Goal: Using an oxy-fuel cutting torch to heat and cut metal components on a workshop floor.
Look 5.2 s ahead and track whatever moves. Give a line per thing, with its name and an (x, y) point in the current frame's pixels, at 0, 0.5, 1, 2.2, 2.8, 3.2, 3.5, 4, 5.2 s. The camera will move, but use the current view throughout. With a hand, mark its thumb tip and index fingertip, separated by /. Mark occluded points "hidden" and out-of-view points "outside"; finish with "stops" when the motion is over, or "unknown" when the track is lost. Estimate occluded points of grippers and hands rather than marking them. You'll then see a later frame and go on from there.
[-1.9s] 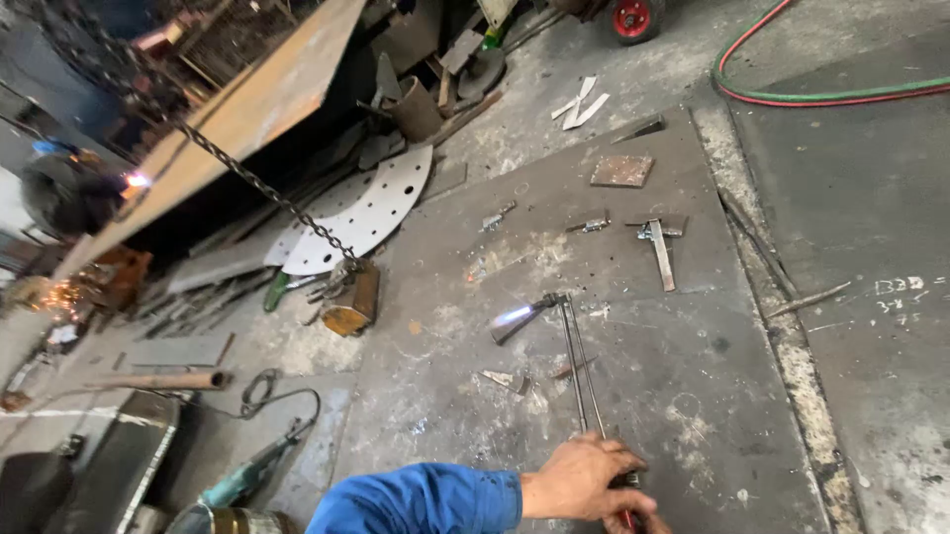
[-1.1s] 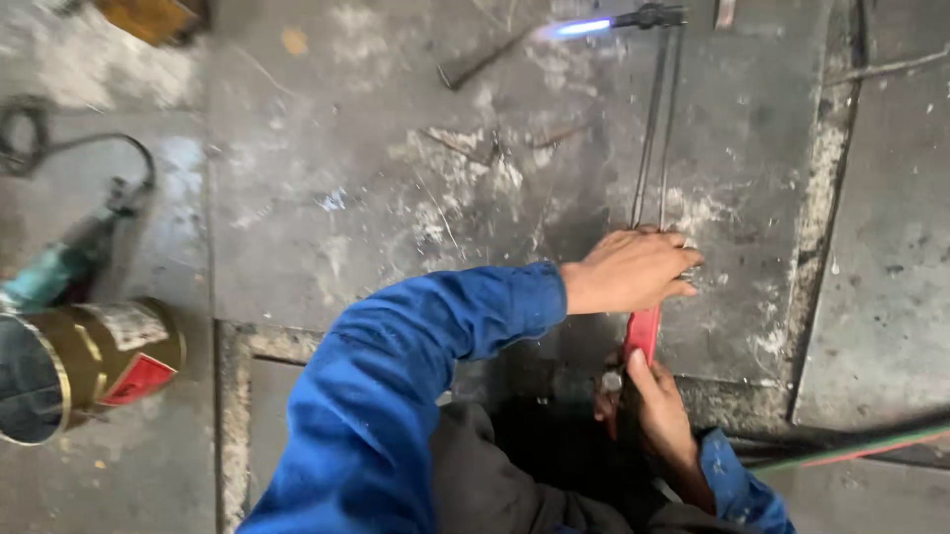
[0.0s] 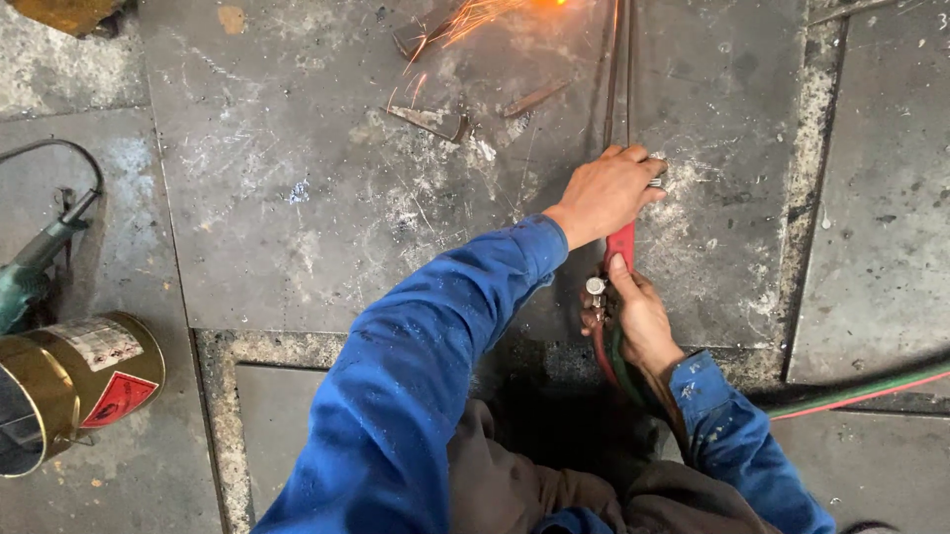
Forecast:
left hand: (659, 197)/(657, 169) (656, 198)/(657, 170) (654, 199)/(654, 172) (652, 199)/(645, 178) (645, 202)/(641, 179) (637, 210)/(656, 172) (637, 212)/(648, 172) (637, 209)/(630, 186) (647, 202)/(641, 178)
right hand: (618, 255)/(594, 275) (618, 256)/(594, 277) (613, 258)/(591, 278) (611, 258)/(587, 275) (610, 260)/(587, 280) (617, 260)/(593, 281) (617, 262)/(594, 282) (600, 265)/(575, 283) (608, 259)/(585, 273)

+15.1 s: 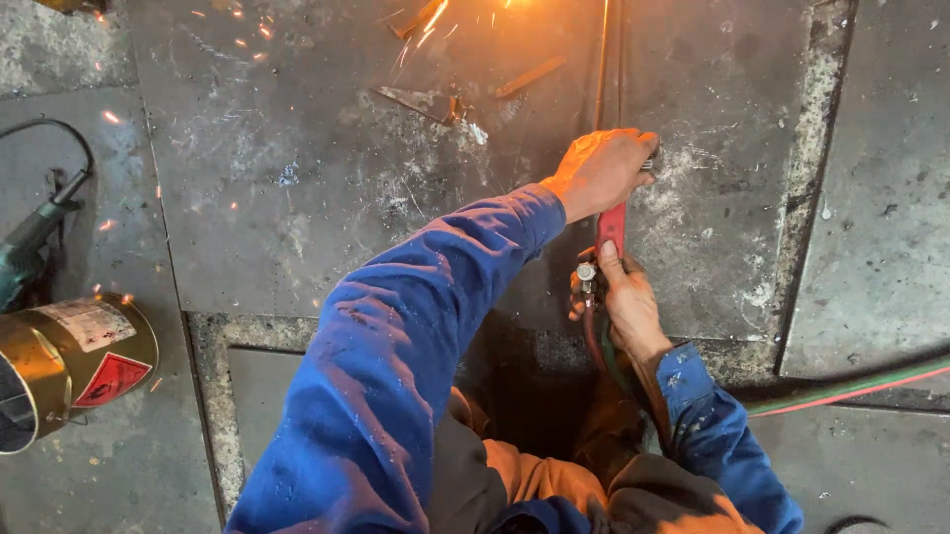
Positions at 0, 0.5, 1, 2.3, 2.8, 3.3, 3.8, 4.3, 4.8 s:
left hand: (651, 182)/(645, 153) (649, 182)/(642, 155) (644, 172)/(634, 146) (644, 164)/(639, 135) (645, 165)/(638, 137) (647, 166)/(639, 137) (647, 165)/(639, 137) (647, 160)/(641, 132) (653, 169)/(646, 140)

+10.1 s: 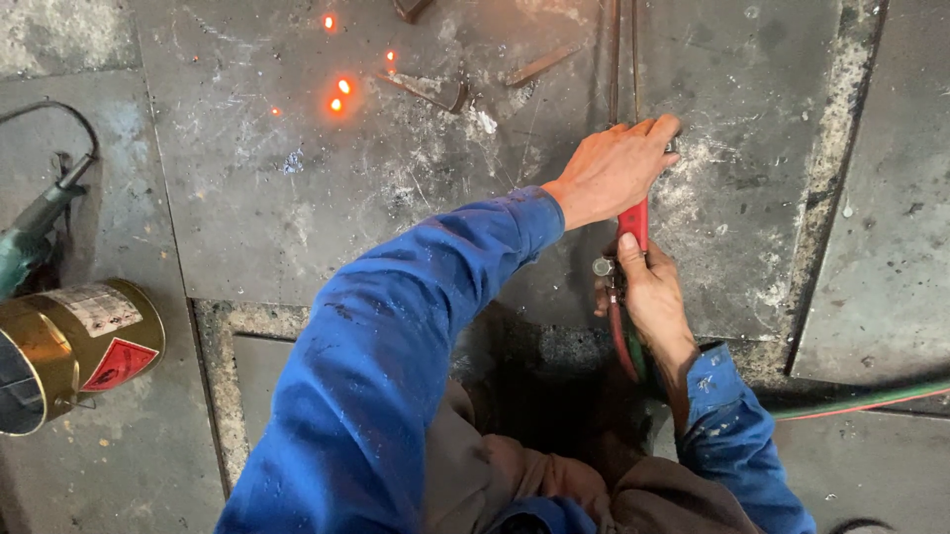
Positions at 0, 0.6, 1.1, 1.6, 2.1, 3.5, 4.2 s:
oxy-fuel cutting torch with red handle: (632, 215) (634, 215) (633, 212) (634, 212) (636, 210) (652, 219) (646, 214)
left hand: (674, 160)/(661, 136) (674, 160)/(659, 138) (675, 161)/(659, 136) (676, 161)/(660, 135) (675, 159)/(665, 136) (693, 173)/(700, 136) (687, 165)/(685, 132)
right hand: (627, 235)/(608, 253) (627, 235)/(608, 252) (628, 235)/(610, 251) (629, 235)/(610, 252) (632, 232)/(612, 250) (648, 241)/(624, 254) (643, 236)/(624, 252)

